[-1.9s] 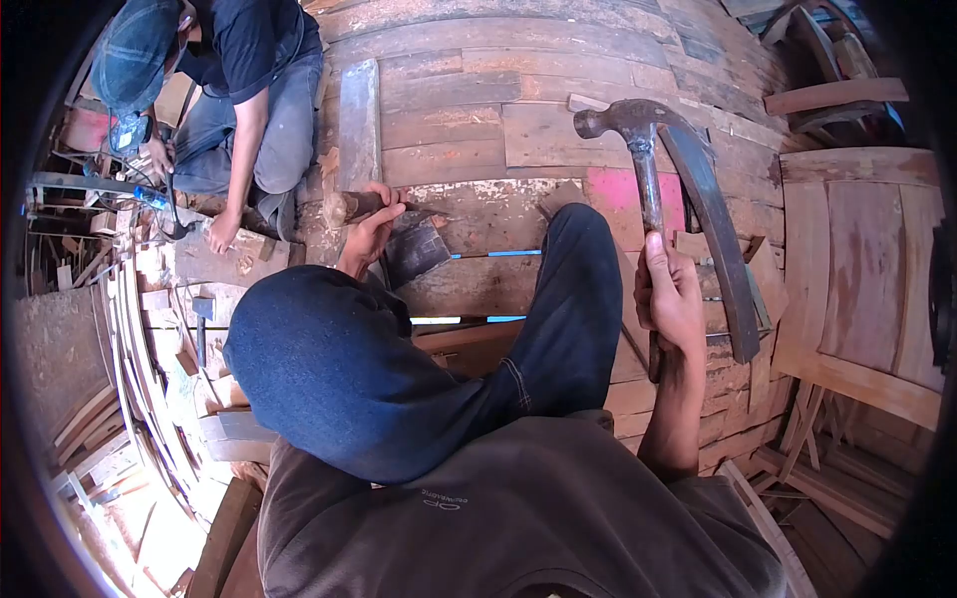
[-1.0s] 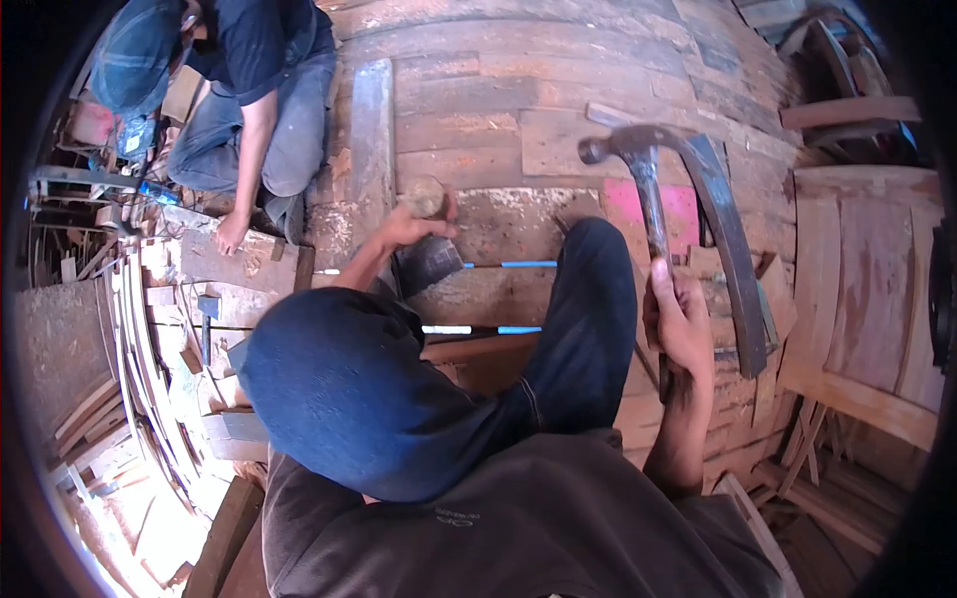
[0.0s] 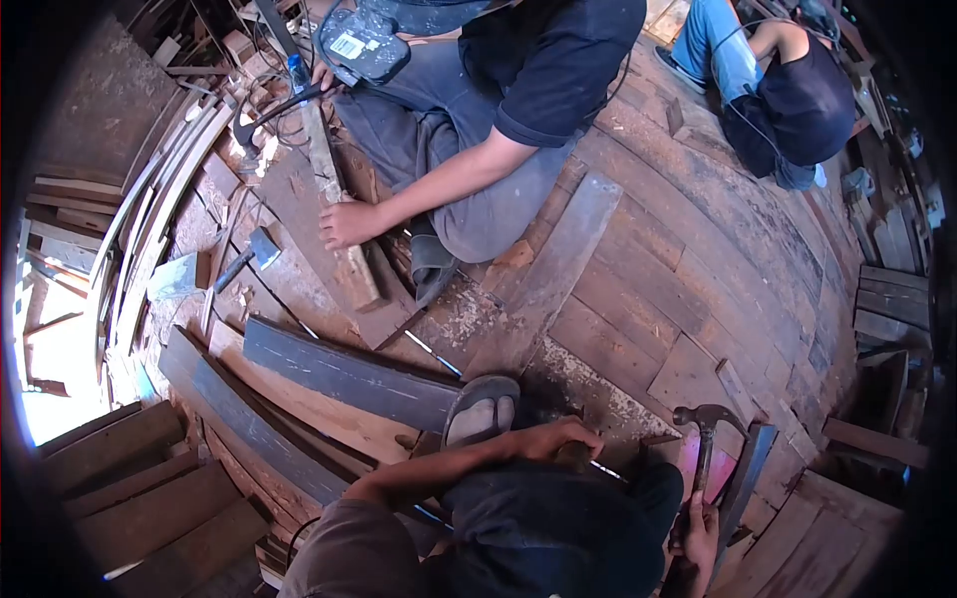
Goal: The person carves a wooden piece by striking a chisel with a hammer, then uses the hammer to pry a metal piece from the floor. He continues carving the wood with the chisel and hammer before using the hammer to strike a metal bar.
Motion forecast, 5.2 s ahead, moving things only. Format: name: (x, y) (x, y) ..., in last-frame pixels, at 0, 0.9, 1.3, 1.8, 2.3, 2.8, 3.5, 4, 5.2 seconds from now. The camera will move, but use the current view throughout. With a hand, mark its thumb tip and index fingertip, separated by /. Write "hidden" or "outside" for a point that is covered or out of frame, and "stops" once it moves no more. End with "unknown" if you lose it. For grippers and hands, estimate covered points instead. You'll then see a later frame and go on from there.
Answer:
claw hammer: (701, 475) (713, 532) (727, 553) (721, 561) (722, 559) (720, 555) (709, 552) (714, 550) (713, 545)
wooden-handled chisel: (573, 453) (620, 435) (645, 423) (634, 438) (632, 440) (612, 439) (585, 430) (631, 424) (638, 388)
left hand: (576, 481)/(587, 458) (607, 449)/(605, 435) (642, 445)/(644, 425) (624, 465)/(627, 451) (623, 465)/(629, 451) (605, 461)/(612, 446) (591, 434)/(589, 429) (627, 447)/(631, 433) (663, 387)/(655, 379)
right hand: (700, 491)/(686, 521) (712, 540)/(690, 559) (717, 566)/(700, 582) (713, 573)/(694, 588) (715, 570)/(696, 585) (711, 568)/(695, 583) (701, 565)/(683, 581) (705, 563)/(688, 578) (703, 558)/(683, 572)

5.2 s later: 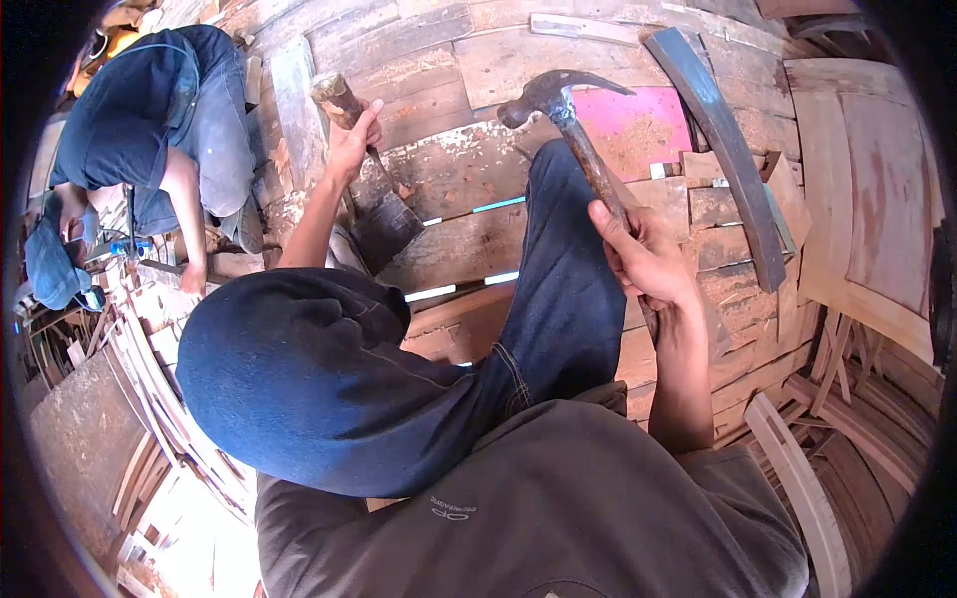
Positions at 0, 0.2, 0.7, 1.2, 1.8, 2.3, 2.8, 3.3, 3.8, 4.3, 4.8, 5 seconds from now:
claw hammer: (597, 176) (553, 139) (343, 84) (341, 91) outside (474, 32) (454, 52) (456, 45) (414, 99) hidden outside outside
wooden-handled chisel: (359, 132) (344, 129) (346, 129) (351, 127) (356, 140) (353, 128) (353, 132) (353, 133) (362, 139) (367, 142) (357, 146) (359, 152)
left hand: (380, 106)/(369, 109) (366, 102)/(358, 117) (372, 115)/(368, 122) (381, 118)/(379, 125) (386, 119)/(378, 122) (363, 109)/(364, 113) (367, 112)/(365, 121) (363, 113)/(361, 122) (382, 128)/(377, 137) (390, 132)/(382, 136) (382, 132)/(376, 149) (390, 135)/(379, 151)
right hand: (592, 206)/(602, 244) (561, 190)/(574, 211) (351, 107)/(398, 122) (344, 67)/(373, 59) (473, 9)/(496, 61) (478, 72)/(501, 118) (457, 89)/(483, 124) (456, 84)/(491, 124) (427, 137)/(466, 161) unknown

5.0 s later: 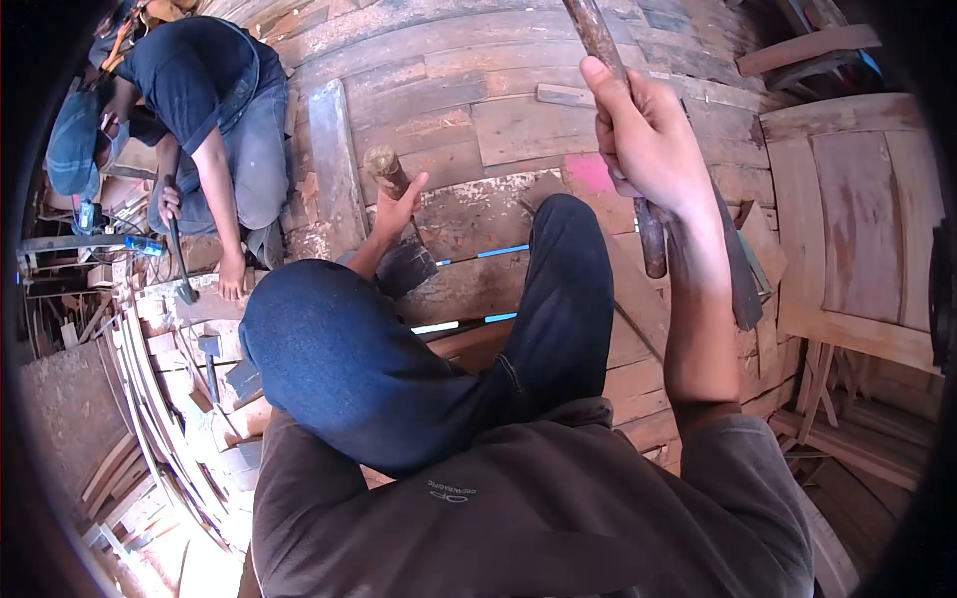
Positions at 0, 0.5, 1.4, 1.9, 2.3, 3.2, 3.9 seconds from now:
claw hammer: (606, 60) (455, 153) outside (537, 119) (598, 125) (449, 122) (494, 135)
left hand: (423, 178)/(413, 190) (422, 184)/(414, 202) (438, 186)/(431, 196) (420, 191)/(411, 199) (409, 189)/(397, 199) (430, 187)/(424, 174) (428, 186)/(428, 187)
right hand: (587, 63)/(609, 118) (465, 178)/(491, 200) unknown

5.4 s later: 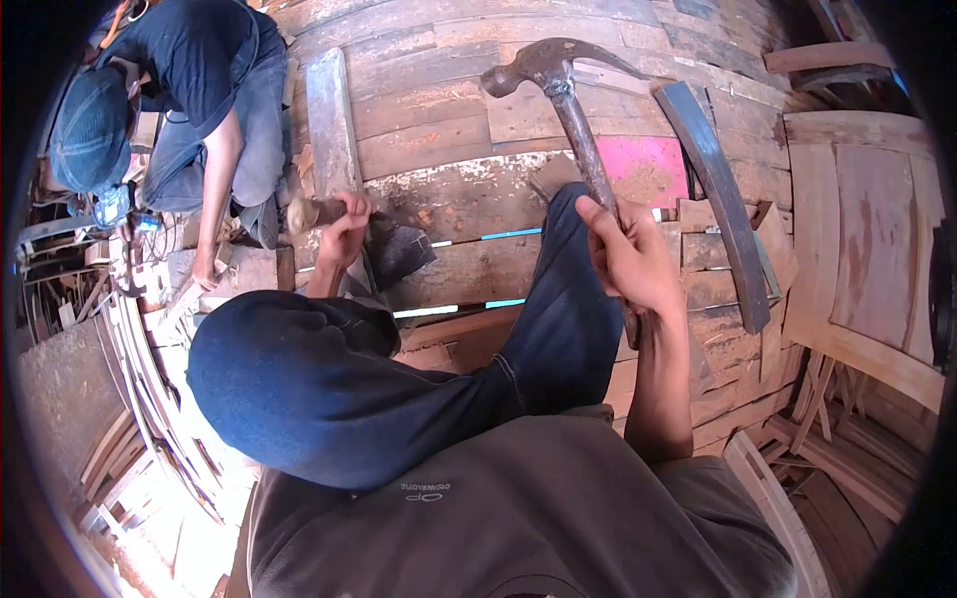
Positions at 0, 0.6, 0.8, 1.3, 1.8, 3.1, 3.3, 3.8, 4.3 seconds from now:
claw hammer: (588, 157) (574, 157) (571, 155) (571, 167) (584, 170) (599, 174) (595, 173) (595, 176) (589, 171)
wooden-handled chisel: (336, 211) (356, 184) (365, 181) (332, 249) (328, 179) (351, 175) (390, 181) (412, 194) (435, 188)
left hand: (365, 220)/(351, 212) (379, 197)/(369, 188) (391, 201)/(381, 190) (358, 249)/(344, 240) (339, 174)/(332, 173) (372, 176)/(360, 172) (418, 195)/(404, 189) (445, 214)/(426, 207) (459, 208)/(460, 187)

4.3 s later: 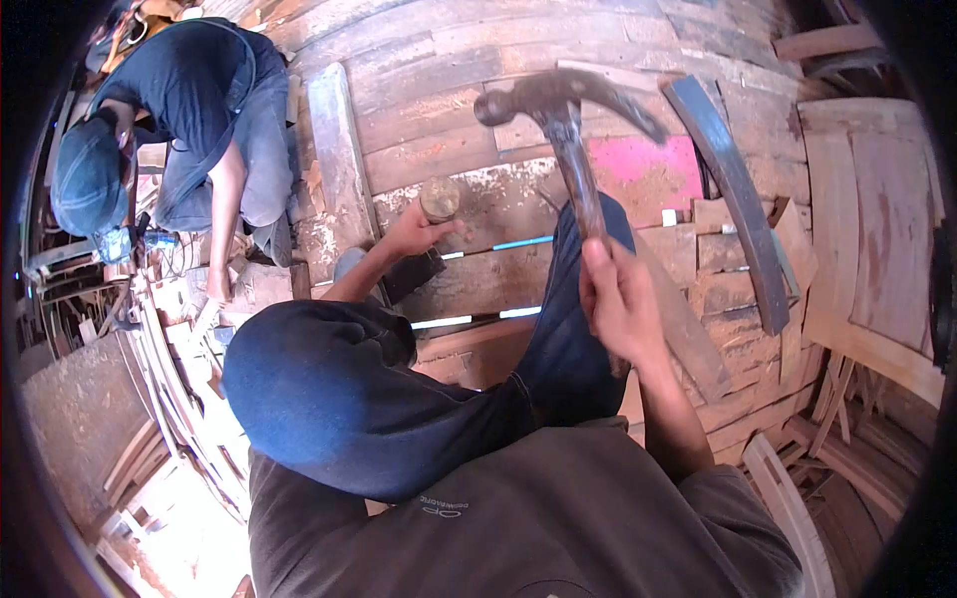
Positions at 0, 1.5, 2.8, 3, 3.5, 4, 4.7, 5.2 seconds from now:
claw hammer: (582, 194) (670, 227) (656, 246) (643, 254) (630, 255) (615, 276) (536, 275) (545, 272)
wooden-handled chisel: (437, 208) (405, 207) (440, 286) (463, 311) (472, 301) (465, 279) (442, 218) (440, 224)
left hand: (462, 226)/(462, 204) (430, 218)/(427, 207) (448, 307)/(456, 277) (452, 322)/(475, 305) (465, 313)/(479, 294) (467, 295)/(471, 272) (440, 232)/(451, 216) (449, 240)/(450, 210)
right hand: (585, 245)/(584, 281) (661, 258)/(653, 322) (658, 263)/(653, 305) (646, 274)/(644, 313) (634, 274)/(635, 314) (611, 301)/(617, 334) (542, 305)/(554, 318) (545, 311)/(555, 318)

